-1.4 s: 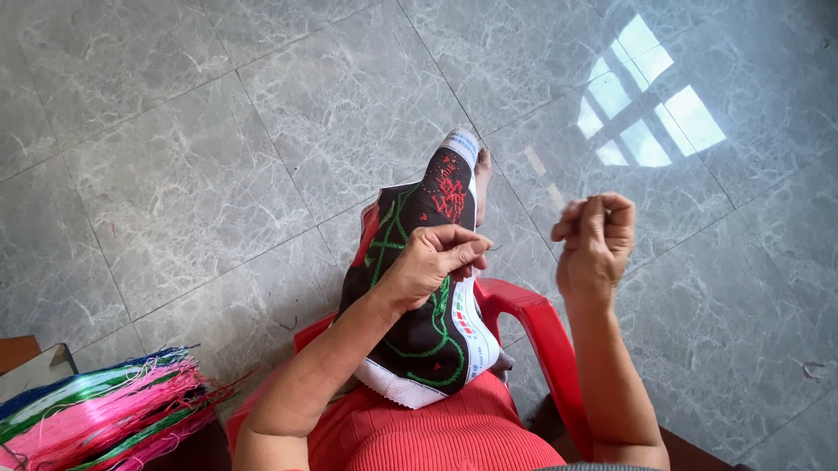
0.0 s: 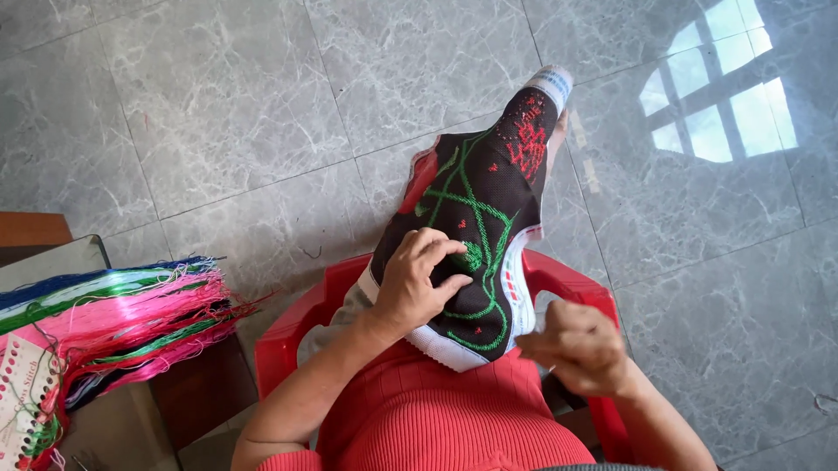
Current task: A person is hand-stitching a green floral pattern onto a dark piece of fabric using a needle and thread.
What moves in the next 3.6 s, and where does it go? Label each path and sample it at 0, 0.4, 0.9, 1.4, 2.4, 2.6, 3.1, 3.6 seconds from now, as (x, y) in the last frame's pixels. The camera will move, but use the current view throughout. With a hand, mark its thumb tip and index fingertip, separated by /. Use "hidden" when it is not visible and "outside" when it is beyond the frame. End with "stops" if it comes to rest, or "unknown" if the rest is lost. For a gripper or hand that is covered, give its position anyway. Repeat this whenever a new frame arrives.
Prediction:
needle with green thread: (511, 335) (497, 346) (548, 275) (539, 266) (547, 262) (548, 262) (557, 252) (560, 256)
left hand: (469, 278)/(462, 249) (469, 276)/(463, 255) (481, 282)/(479, 263) (483, 266)/(481, 267) (480, 260)/(481, 262) (476, 266)/(481, 263) (485, 266)/(483, 267) (493, 248)/(509, 239)
right hand: (532, 347)/(519, 343) (507, 362)/(494, 361) (575, 288)/(572, 283) (565, 269)/(564, 266) (584, 255)/(583, 249) (586, 255)/(585, 249) (594, 244)/(591, 240) (609, 245)/(609, 242)

